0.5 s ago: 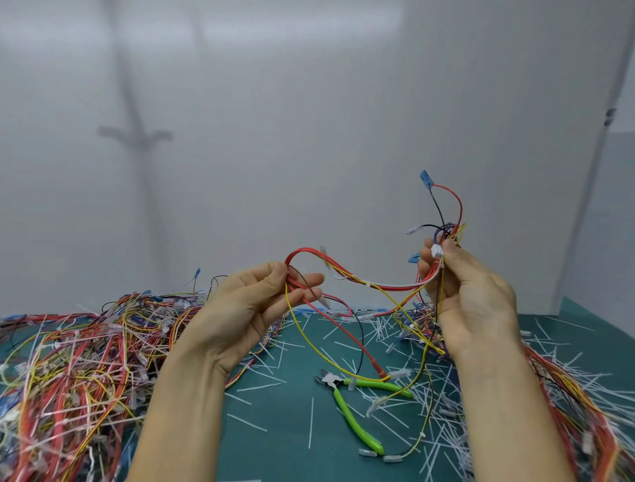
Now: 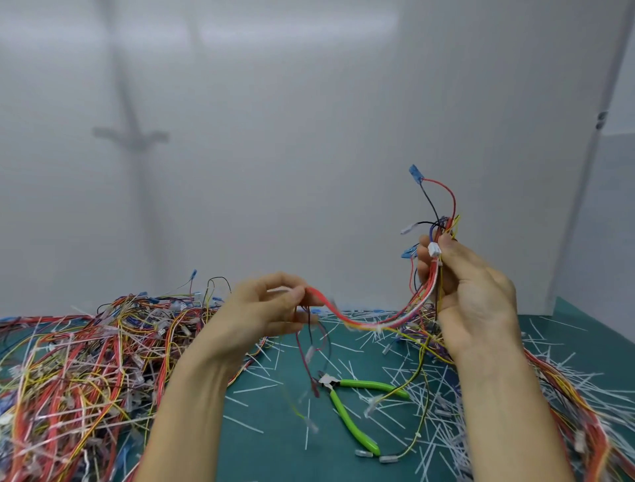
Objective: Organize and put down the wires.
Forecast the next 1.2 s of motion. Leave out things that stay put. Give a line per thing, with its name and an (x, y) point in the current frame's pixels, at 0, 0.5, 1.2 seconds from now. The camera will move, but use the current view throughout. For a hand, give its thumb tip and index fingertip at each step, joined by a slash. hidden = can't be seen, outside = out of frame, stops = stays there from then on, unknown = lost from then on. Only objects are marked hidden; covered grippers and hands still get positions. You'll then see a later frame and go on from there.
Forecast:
red and yellow wire harness: (397, 318) (452, 334) (547, 424)
left hand: (307, 290)/(312, 294) (381, 365)/(380, 365) outside
right hand: (435, 238)/(428, 238) (430, 245)/(424, 249) (464, 319)/(469, 316)

